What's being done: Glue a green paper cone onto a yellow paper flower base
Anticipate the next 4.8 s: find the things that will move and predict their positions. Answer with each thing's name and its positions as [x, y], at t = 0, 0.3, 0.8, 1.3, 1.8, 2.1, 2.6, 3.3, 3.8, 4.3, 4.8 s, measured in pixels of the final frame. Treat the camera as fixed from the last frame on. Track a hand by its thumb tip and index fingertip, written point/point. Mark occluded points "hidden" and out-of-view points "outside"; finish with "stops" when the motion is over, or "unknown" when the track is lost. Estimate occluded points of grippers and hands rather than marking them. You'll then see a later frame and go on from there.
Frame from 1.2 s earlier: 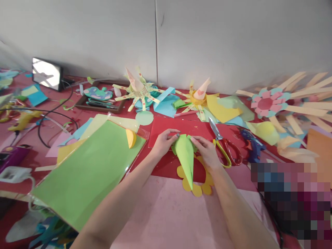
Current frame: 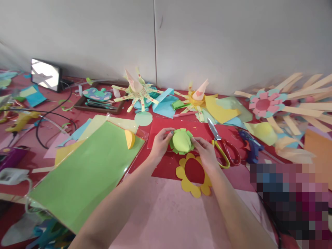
green paper cone: [182, 141] [183, 141] [183, 138] [182, 137] [183, 137] [188, 139] [183, 136] [182, 157] [188, 150] [188, 152] [185, 156]
left hand: [174, 131]/[175, 131] [175, 133]/[177, 132] [173, 131]/[175, 130] [171, 129]/[173, 128] [171, 130]/[173, 129] [174, 131]/[176, 128] [173, 129]/[174, 126] [180, 135]/[182, 131] [178, 133]/[179, 129] stops
right hand: [191, 138]/[189, 140] [193, 137]/[190, 138] [192, 137]/[189, 138] [191, 138]/[189, 138] [192, 139]/[190, 137] [194, 136]/[191, 136] [194, 137]/[192, 130] [191, 138]/[190, 143] stops

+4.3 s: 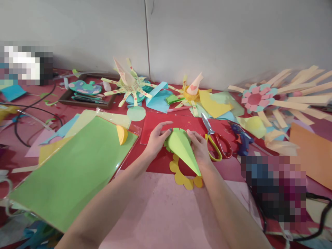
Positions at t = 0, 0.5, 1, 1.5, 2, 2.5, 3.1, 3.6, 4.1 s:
green paper cone: [182, 147] [178, 151] [181, 147] [177, 149] [179, 142] [177, 139] [177, 139] [181, 136] [182, 135]

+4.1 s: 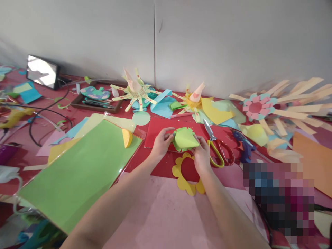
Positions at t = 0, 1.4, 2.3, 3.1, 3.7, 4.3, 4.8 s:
green paper cone: [185, 140] [185, 136] [189, 135] [185, 133] [181, 133] stops
left hand: [175, 133]/[175, 130] [172, 131]/[171, 127] [178, 134]/[175, 127] [175, 132]/[173, 128] [162, 128]/[160, 128] [165, 128]/[161, 127] [169, 130]/[165, 129]

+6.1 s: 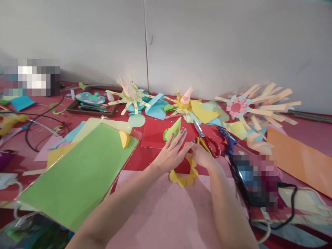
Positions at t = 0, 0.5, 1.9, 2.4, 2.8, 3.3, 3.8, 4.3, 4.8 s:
yellow paper flower ring: [184, 170] [190, 133] [153, 142] [157, 135] [172, 128] [173, 138] [172, 138] [173, 137] [173, 136]
left hand: [182, 151]/[191, 142] [179, 149]/[187, 140] [165, 135]/[168, 128] [161, 133]/[166, 123] [159, 129]/[158, 122] [160, 131]/[163, 124] [158, 137]/[164, 128] [172, 138]/[172, 137] [174, 138]/[172, 137]
right hand: [187, 153]/[184, 153] [205, 132]/[205, 130] [172, 145]/[159, 149] [173, 134]/[162, 133] [192, 131]/[184, 129] [187, 141]/[180, 140] [187, 142]/[180, 141] [184, 139]/[182, 139] [177, 144]/[175, 144]

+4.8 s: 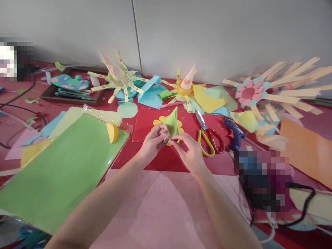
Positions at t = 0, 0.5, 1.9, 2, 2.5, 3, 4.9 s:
yellow paper flower ring: [168, 131] [169, 131] [169, 131] [169, 130] [169, 130] [168, 130] [159, 125]
left hand: [169, 134]/[167, 132] [168, 132]/[167, 132] [166, 131]/[164, 130] [166, 131]/[164, 130] [166, 131]/[164, 130] [165, 131]/[163, 129] [172, 145]/[181, 134]
right hand: [172, 141]/[171, 141] [174, 140]/[171, 140] [172, 139]/[168, 137] [172, 139]/[168, 137] [172, 138]/[168, 137] [172, 138]/[168, 137] [168, 129]/[171, 121]

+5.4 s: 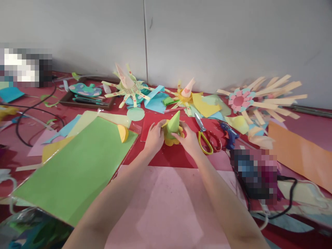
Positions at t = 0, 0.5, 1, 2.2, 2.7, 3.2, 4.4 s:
blue hot glue gun: [229, 136] [229, 136] [229, 136] [229, 136] [229, 132] [233, 124] [215, 125]
left hand: [161, 130]/[168, 122] [164, 135]/[167, 120] [164, 137]/[165, 119] [165, 137]/[167, 122] [162, 136]/[164, 123] [162, 136]/[164, 123] [177, 120]/[172, 105]
right hand: [172, 133]/[176, 121] [183, 136]/[182, 128] [182, 136]/[178, 130] [237, 133]/[233, 129] [225, 138]/[228, 138] [227, 133]/[232, 131] [207, 130]/[213, 131]

